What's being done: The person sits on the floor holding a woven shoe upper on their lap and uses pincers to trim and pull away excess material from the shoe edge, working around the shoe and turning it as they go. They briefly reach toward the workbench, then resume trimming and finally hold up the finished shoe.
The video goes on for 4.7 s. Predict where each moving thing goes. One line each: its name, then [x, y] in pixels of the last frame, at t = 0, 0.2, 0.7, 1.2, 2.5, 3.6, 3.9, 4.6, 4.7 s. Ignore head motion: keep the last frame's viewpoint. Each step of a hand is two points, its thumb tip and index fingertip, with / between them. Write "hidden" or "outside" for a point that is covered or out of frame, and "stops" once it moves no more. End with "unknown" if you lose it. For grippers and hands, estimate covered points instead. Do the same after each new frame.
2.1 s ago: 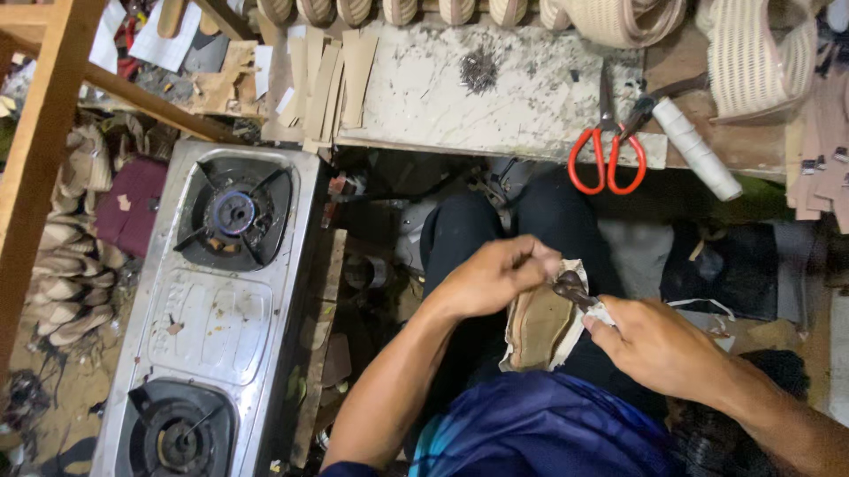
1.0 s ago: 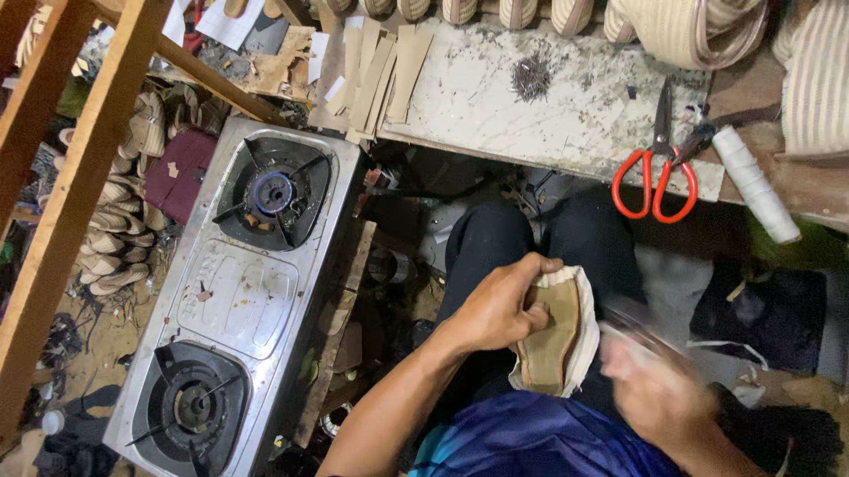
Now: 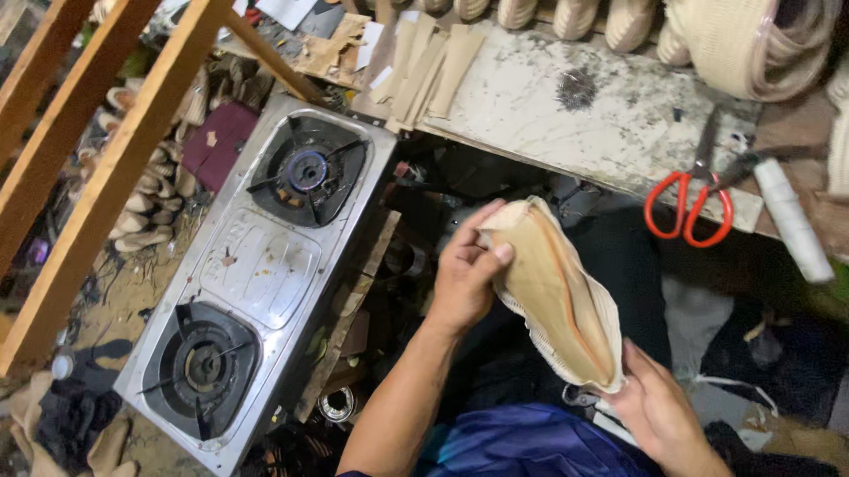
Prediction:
beige woven shoe on a last: [554, 294] [552, 293] [512, 296] [509, 328] [510, 359] [523, 410] [529, 412] [545, 371] [547, 379]
left hand: [508, 254]/[501, 209] [465, 249]/[472, 214] [466, 279]/[481, 263] [475, 304]/[488, 288] [476, 328]/[500, 319] [488, 382]/[517, 343] [492, 383]/[524, 344] [515, 337]/[536, 319] [520, 343]/[537, 319]
right hand: [633, 351]/[602, 338] [623, 347]/[606, 317] [555, 353]/[577, 324] [547, 403]/[561, 362] [534, 453]/[546, 407] [566, 364]/[557, 354] [568, 370]/[563, 360] [586, 326]/[583, 328] [593, 333]/[589, 335]

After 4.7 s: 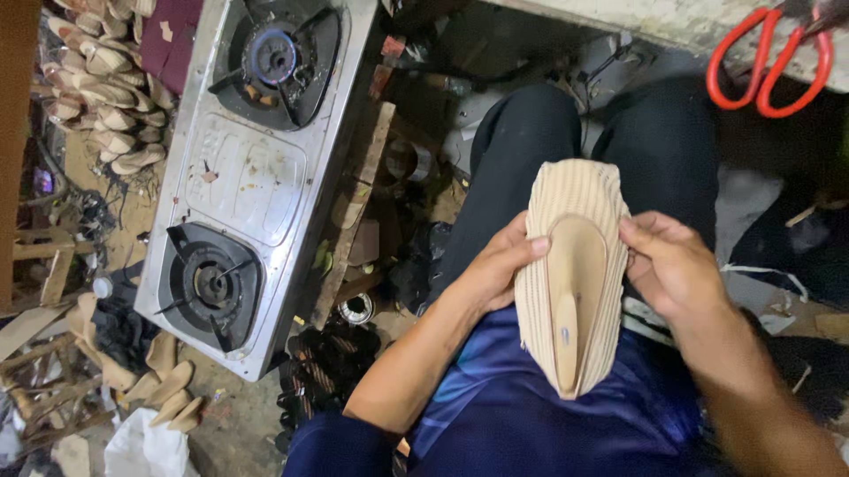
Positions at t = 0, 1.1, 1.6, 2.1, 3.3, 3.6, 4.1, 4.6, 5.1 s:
beige woven shoe on a last: [572, 276] [597, 305] [554, 243] [614, 182] [610, 180] [618, 184] [610, 182] [604, 178] [651, 145]
metal pincers with white-wrapped handles: [641, 318] [641, 318] [641, 318] [677, 331] [733, 167] [746, 180] outside [735, 202] [763, 264]
left hand: [544, 240]/[565, 212] [548, 240]/[632, 258] [497, 209]/[568, 199] [646, 220]/[632, 181] [644, 206]/[642, 177] [649, 216]/[652, 191] [640, 215]/[642, 184] [646, 211]/[634, 186] [650, 142]/[637, 102]
right hand: [629, 224]/[624, 227] [668, 256]/[647, 248] [645, 268]/[645, 254] [642, 350]/[642, 312] [699, 209]/[713, 213] [712, 229]/[729, 222] [715, 196]/[709, 210] [668, 214]/[676, 223] [689, 252]/[667, 250]

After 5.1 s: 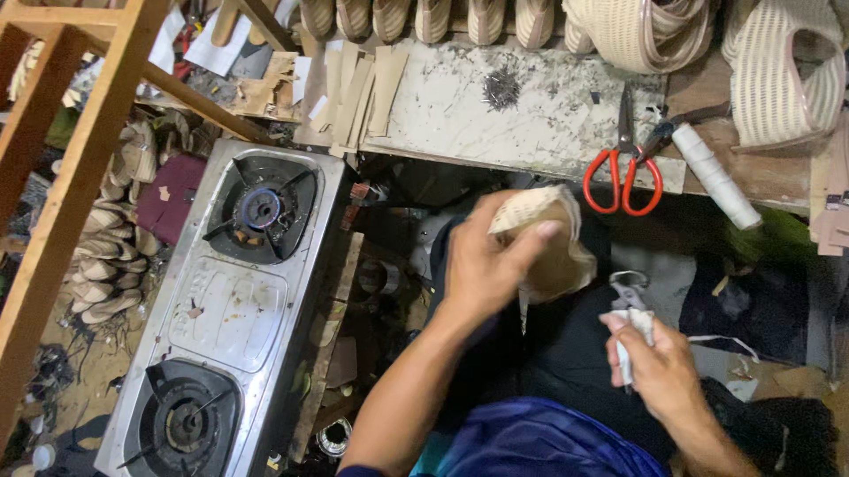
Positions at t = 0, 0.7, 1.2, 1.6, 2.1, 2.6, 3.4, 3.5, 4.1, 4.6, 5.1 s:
beige woven shoe on a last: [547, 245] [519, 250] [527, 256] [518, 251] [530, 254] [529, 259] [529, 257] [528, 254] [524, 251] [562, 335] [397, 200]
metal pincers with white-wrapped handles: [630, 318] [515, 321] [519, 323] [517, 311] [534, 321] [528, 314] [568, 317] [528, 298] [528, 299] [616, 274] [441, 172]
left hand: [544, 243]/[530, 218] [476, 305]/[467, 280] [482, 312]/[479, 289] [476, 304]/[472, 278] [493, 293]/[493, 262] [487, 296]/[490, 267] [494, 287]/[490, 267] [490, 283]/[489, 262] [483, 294]/[484, 253] [466, 352]/[481, 317] [428, 322]/[396, 288]
right hand: [615, 324]/[601, 325] [514, 332]/[505, 321] [516, 333]/[514, 311] [528, 327]/[533, 316] [532, 327]/[526, 321] [527, 323]/[528, 305] [531, 306]/[535, 296] [524, 309]/[532, 306] [534, 310]/[541, 308] [622, 289]/[609, 294] [430, 189]/[437, 158]

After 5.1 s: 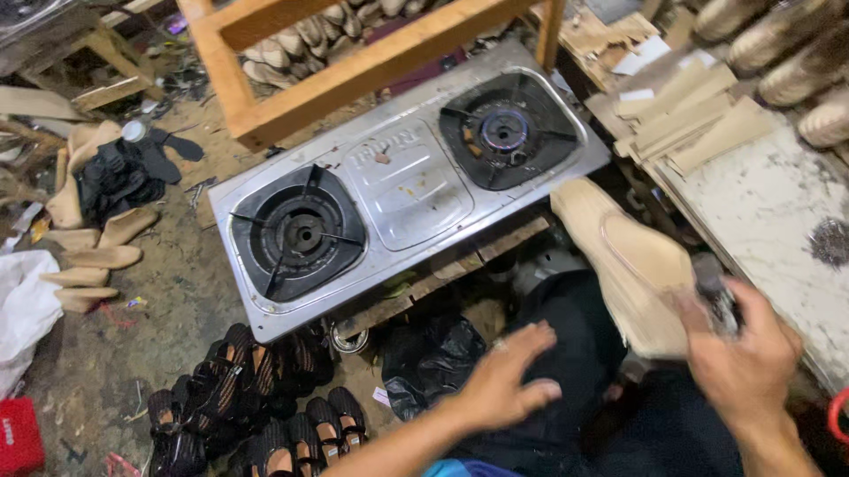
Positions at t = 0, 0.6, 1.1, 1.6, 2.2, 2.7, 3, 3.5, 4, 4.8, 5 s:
beige woven shoe on a last: [630, 272] [576, 212] outside outside outside outside outside outside outside outside outside
metal pincers with white-wrapped handles: [719, 302] [685, 209] outside outside outside outside outside outside outside outside outside
left hand: [556, 391]/[551, 335] [523, 332]/[519, 292] [671, 471]/[687, 396] outside/[716, 456] outside/[701, 456] outside/[713, 459] outside/[704, 456] outside/[712, 456] outside/[715, 461] outside/[709, 468] outside/[711, 472]
right hand: [680, 299]/[718, 282] [640, 234]/[658, 225] outside outside outside outside outside outside outside outside outside

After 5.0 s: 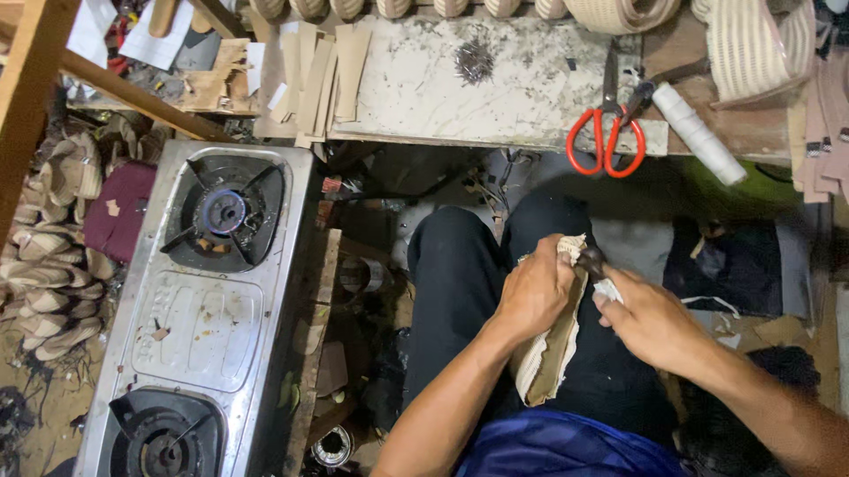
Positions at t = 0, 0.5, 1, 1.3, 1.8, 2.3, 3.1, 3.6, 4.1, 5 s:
beige woven shoe on a last: [552, 325] [549, 324] [562, 338] [556, 334] [541, 322] [542, 325] [599, 340] [565, 321] [491, 260] [504, 270]
metal pincers with white-wrapped handles: [601, 281] [590, 295] [618, 308] [599, 311] [728, 377] [583, 320] [667, 334] [617, 321] [522, 255] [559, 275]
left hand: [566, 260]/[557, 238] [558, 258]/[553, 243] [578, 293]/[571, 258] [565, 269]/[559, 264] [514, 254]/[543, 255] [524, 270]/[538, 251] [604, 347]/[604, 302] [558, 314]/[563, 277] [465, 254]/[471, 215] [524, 295]/[513, 249]
right hand: [598, 301]/[594, 267] [594, 322]/[592, 270] [622, 335]/[612, 298] [606, 342]/[602, 292] [629, 340]/[630, 309] [585, 336]/[601, 336] [701, 361]/[681, 352] [619, 342]/[610, 304] [553, 276]/[524, 227] [620, 305]/[564, 256]

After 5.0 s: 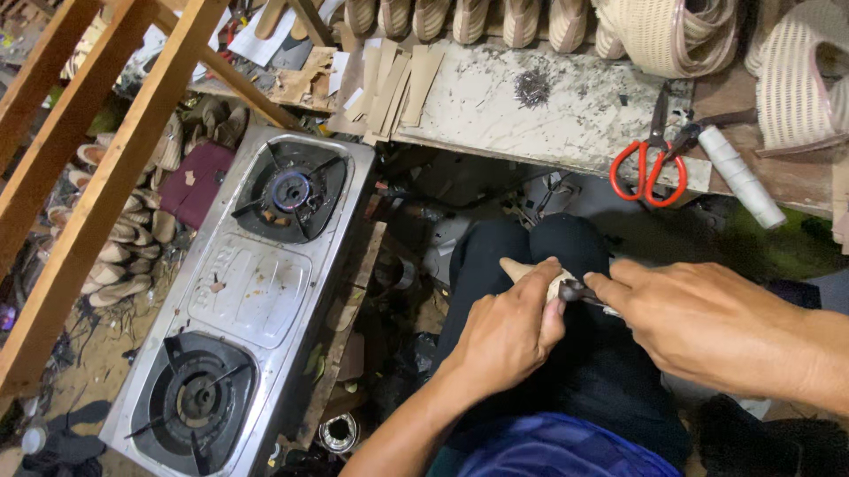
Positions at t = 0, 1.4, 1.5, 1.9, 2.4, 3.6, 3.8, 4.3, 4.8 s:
beige woven shoe on a last: [541, 281] [525, 285] [525, 286] [528, 289] [529, 297] [524, 301] stops
metal pincers with white-wrapped handles: [592, 297] [567, 305] [557, 306] [546, 326] [587, 356] [554, 378] [550, 370] [565, 353] [556, 370]
left hand: [558, 306]/[552, 264] [530, 293]/[532, 250] [517, 287]/[526, 254] [509, 294]/[518, 260] [534, 339]/[534, 297] [501, 324]/[505, 287] [507, 338]/[512, 296] [513, 343]/[516, 296] [513, 347]/[516, 298]
right hand: [648, 333]/[599, 280] [569, 330]/[555, 280] [562, 330]/[551, 281] [550, 349]/[544, 303] [586, 371]/[578, 370] [545, 381]/[533, 386] [549, 383]/[527, 382] [560, 368]/[542, 330] [557, 385]/[532, 380]

